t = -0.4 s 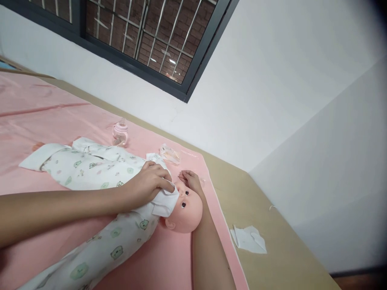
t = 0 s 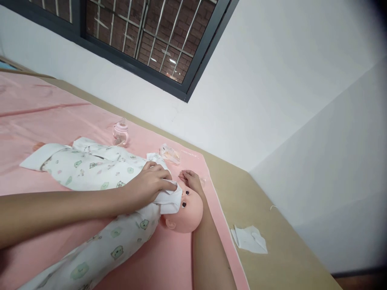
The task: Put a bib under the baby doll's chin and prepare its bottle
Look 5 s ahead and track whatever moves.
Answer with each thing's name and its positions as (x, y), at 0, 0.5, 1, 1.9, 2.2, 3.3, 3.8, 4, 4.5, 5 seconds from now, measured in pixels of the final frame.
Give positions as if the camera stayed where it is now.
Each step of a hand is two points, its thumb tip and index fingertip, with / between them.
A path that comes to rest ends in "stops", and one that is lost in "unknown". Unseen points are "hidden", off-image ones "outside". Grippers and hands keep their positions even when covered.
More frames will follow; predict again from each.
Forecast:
white folded cloth bib: (171, 201) (163, 199) (161, 203) (164, 197) (166, 196) (168, 198) (168, 194) (166, 193) (156, 156) (154, 153)
left hand: (158, 183)/(173, 192) (159, 181)/(172, 193) (155, 185)/(167, 194) (162, 180)/(170, 188) (161, 180)/(173, 187) (154, 188)/(177, 194) (154, 182)/(175, 190) (155, 182)/(173, 193) (151, 161)/(160, 171) (150, 153)/(160, 163)
right hand: (181, 176)/(182, 173) (182, 174)/(183, 173) (185, 167)/(185, 166) (182, 174)/(183, 173) (183, 173)/(184, 173) (182, 171)/(182, 172) (181, 171)/(180, 172) (180, 173)/(181, 173) (182, 156)/(179, 149) (157, 161)/(164, 141)

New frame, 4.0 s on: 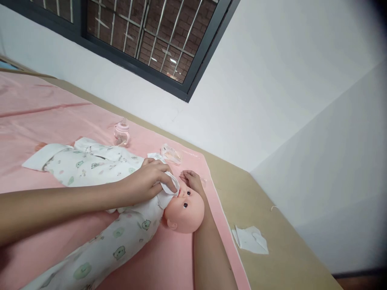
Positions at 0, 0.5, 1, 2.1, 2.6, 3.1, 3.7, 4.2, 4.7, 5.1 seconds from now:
white folded cloth bib: (167, 193) (157, 157) (155, 153) (182, 152) (174, 149) stops
baby bottle with pink handles: (122, 134) hidden hidden (123, 133) (124, 134) (124, 133) (121, 133) (131, 124) (155, 140) (158, 145)
clear plastic bottle cap: (204, 180) (204, 180) (204, 180) (204, 180) hidden hidden hidden hidden (195, 141) (177, 144)
left hand: (156, 182)/(174, 194) (153, 162)/(162, 172) (152, 153)/(162, 163) (121, 136)/(121, 124) (120, 137)/(124, 126) (122, 137)/(120, 126) (121, 139)/(118, 125) (130, 129)/(131, 116) (151, 147)/(162, 127) (153, 154)/(165, 129)
right hand: (181, 173)/(182, 173) (183, 157)/(180, 149) (159, 162)/(166, 141) (188, 150)/(188, 145) (183, 155)/(183, 148) (188, 157)/(189, 154) unknown

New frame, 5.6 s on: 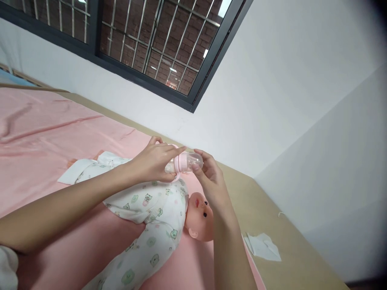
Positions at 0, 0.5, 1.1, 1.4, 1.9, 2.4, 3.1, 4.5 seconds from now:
baby bottle with pink handles: (178, 163) (178, 166) (176, 168) (176, 166) (178, 165) (210, 170) (217, 187) (218, 187)
clear plastic bottle cap: (194, 161) (196, 165) (194, 168) (193, 167) (198, 166) (224, 166) (225, 180) (225, 181)
left hand: (175, 172)/(187, 150) (173, 175)/(188, 153) (171, 173)/(193, 152) (169, 173)/(193, 150) (173, 174)/(192, 153) (173, 157)/(185, 139) (169, 161)/(171, 159) (137, 166)/(135, 167)
right hand: (193, 162)/(194, 151) (194, 169)/(194, 155) (189, 175)/(193, 156) (188, 175)/(192, 157) (192, 173)/(196, 154) (218, 163)/(225, 156) (229, 176)/(227, 174) unknown

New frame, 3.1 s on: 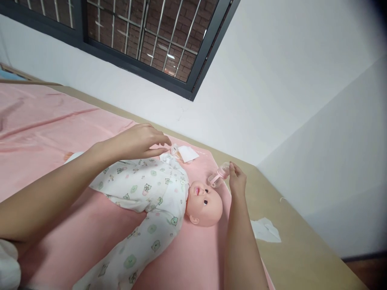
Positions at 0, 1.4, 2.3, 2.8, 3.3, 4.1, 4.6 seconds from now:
baby bottle with pink handles: (219, 175) (220, 175) (220, 175) (221, 178) (220, 177) (195, 154) (193, 154)
clear plastic bottle cap: (226, 168) (227, 169) (227, 169) (229, 171) (228, 169) (212, 148) (211, 150)
left hand: (166, 149)/(169, 148) (135, 156)/(132, 157) (164, 163)/(163, 169) (195, 175)/(189, 176) (193, 167)/(189, 167) (201, 167)/(201, 150) (194, 161)/(198, 150)

